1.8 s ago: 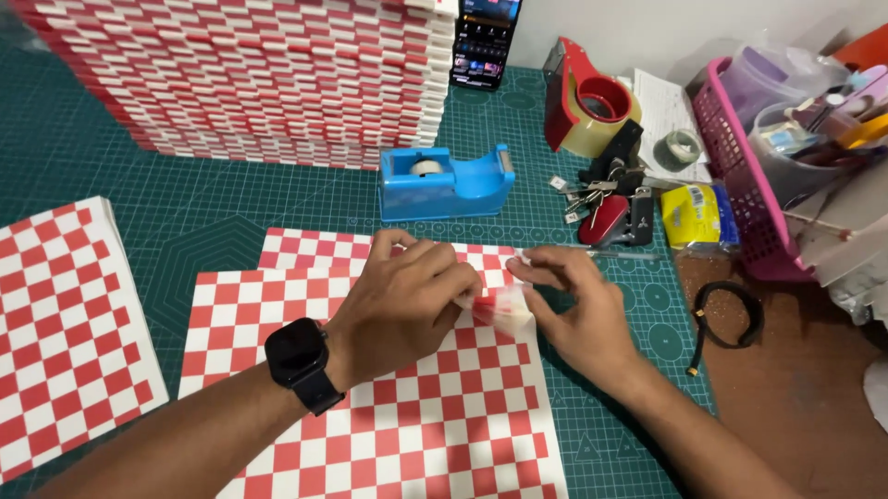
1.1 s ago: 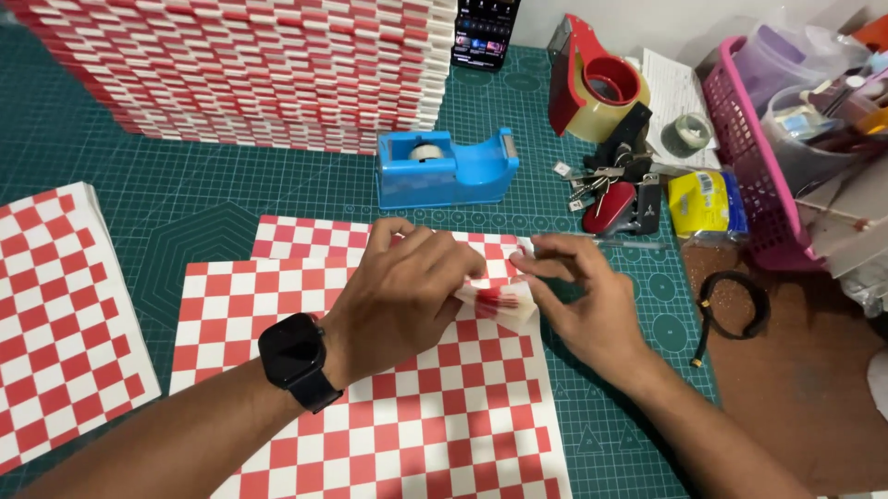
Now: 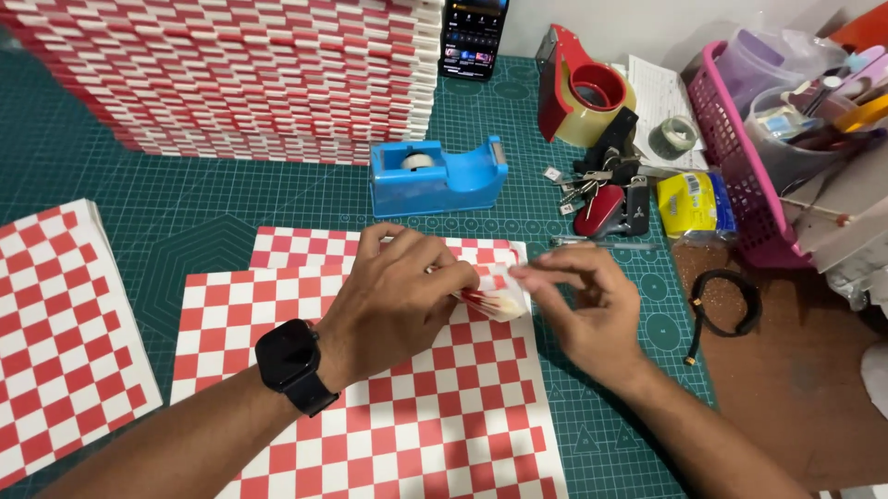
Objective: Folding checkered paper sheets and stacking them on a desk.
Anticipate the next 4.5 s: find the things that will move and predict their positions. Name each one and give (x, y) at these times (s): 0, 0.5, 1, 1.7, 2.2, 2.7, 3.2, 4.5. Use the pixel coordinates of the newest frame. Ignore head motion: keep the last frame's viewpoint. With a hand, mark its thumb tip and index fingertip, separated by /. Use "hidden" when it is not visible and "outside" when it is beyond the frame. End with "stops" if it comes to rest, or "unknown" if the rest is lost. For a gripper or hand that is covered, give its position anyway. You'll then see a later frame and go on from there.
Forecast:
red-and-white checkered paper bundle: (361, 395) (363, 402) (407, 391) (420, 389) (369, 400) (361, 393) (357, 393) (356, 386)
left hand: (450, 289)/(465, 286) (451, 291)/(467, 286) (468, 295)/(472, 255) (453, 294)/(452, 275) (447, 285)/(462, 287) (443, 283)/(456, 280) (436, 272)/(451, 279) (457, 282)/(469, 266)
right hand: (524, 281)/(536, 259) (506, 286)/(521, 258) (519, 280)/(529, 249) (530, 277)/(530, 244) (511, 284)/(526, 256) (514, 277)/(520, 242) (528, 266)/(536, 238) (515, 279)/(529, 239)

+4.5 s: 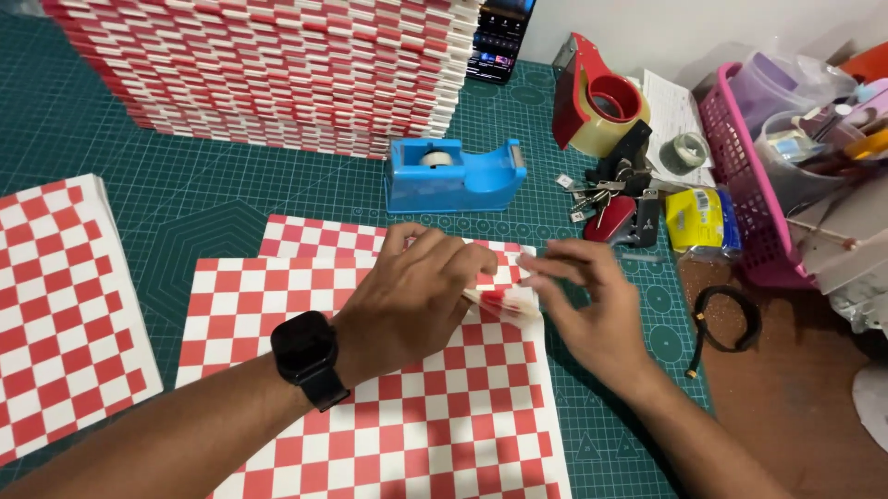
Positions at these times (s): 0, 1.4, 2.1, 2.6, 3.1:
red-and-white checkered paper bundle: (368, 385) (387, 395) (396, 391) (387, 390) (375, 407)
left hand: (474, 284)/(490, 269) (457, 287)/(482, 294) (462, 294)/(485, 293) (470, 291)/(487, 294) (486, 325)/(502, 293)
right hand: (532, 284)/(549, 245) (519, 291)/(534, 269) (539, 292)/(537, 269) (531, 286)/(526, 271) (538, 357)/(565, 339)

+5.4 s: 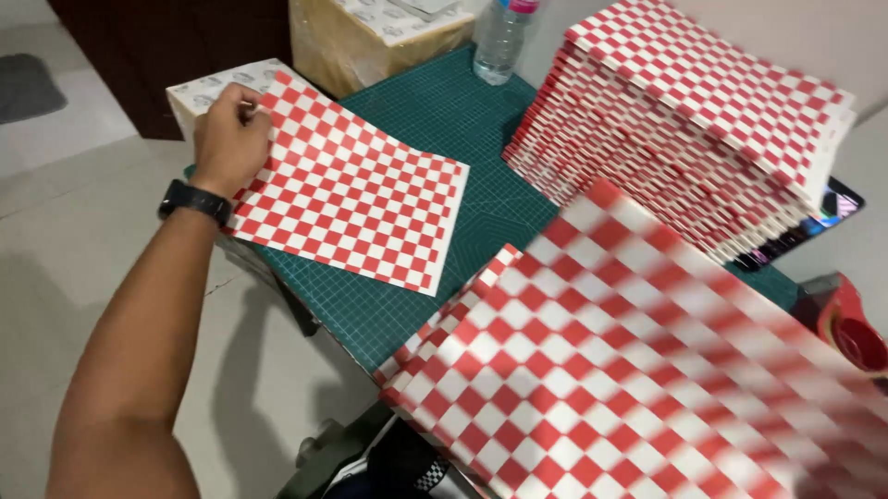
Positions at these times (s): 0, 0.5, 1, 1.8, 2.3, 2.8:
red-and-white checkered paper bundle: (347, 187) (399, 201) (473, 221) (532, 407) (542, 407) (561, 368)
red-and-white checkered paper bundle: (638, 381) (567, 417) (672, 485) (595, 424) (602, 417) (620, 378)
right hand: outside/(768, 468) (693, 445)/(681, 431) (716, 459)/(705, 425) (767, 437)/(695, 408) (757, 481)/(727, 448) outside

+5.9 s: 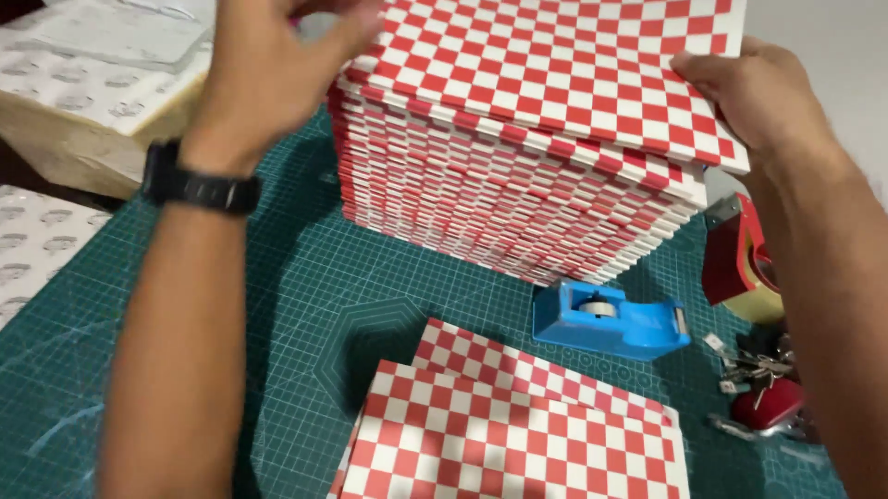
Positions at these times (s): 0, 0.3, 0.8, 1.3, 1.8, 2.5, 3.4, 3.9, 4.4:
red-and-white checkered paper bundle: (548, 55) (548, 64) (534, 75) (530, 76) (547, 84) (538, 83) (563, 98) (571, 130) (571, 130)
red-and-white checkered paper bundle: (548, 60) (549, 68) (536, 79) (526, 76) (533, 84) (524, 82) (506, 94) (496, 89) (496, 89)
right hand: (677, 61)/(701, 73) (678, 58)/(707, 84) (754, 31)/(772, 43) (644, 193)/(679, 154) (676, 185)/(717, 167) (682, 175)/(704, 167) (847, 150)/(792, 147) unknown

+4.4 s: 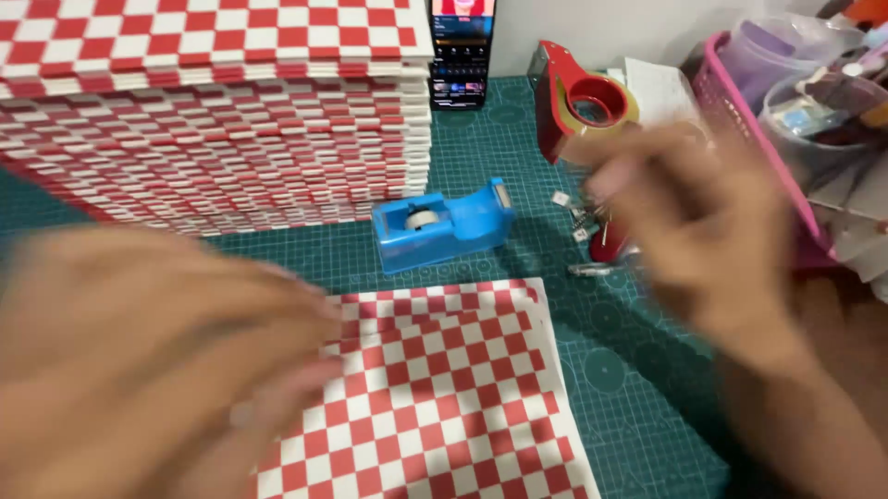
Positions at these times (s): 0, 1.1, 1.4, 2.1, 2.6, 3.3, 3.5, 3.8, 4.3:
red-and-white checkered paper sheets: (423, 416) (423, 416) (423, 416) (404, 456) (408, 457) (409, 460) (409, 460) (399, 460) (394, 457)
left hand: (271, 482)/(279, 469) (470, 342)/(458, 333) (470, 343)/(451, 337) (475, 343)/(449, 351) (463, 344)/(452, 339) (471, 347)/(461, 320) (470, 349)/(472, 312) (480, 353)/(471, 321) (453, 349)/(455, 370)
right hand: (599, 173)/(581, 159) (539, 324)/(522, 298) (538, 323)/(525, 294) (547, 359)/(541, 340) (535, 398)/(529, 378) (534, 383)/(539, 373) (541, 350)/(550, 300) (537, 351)/(544, 309) (543, 341)/(550, 300)

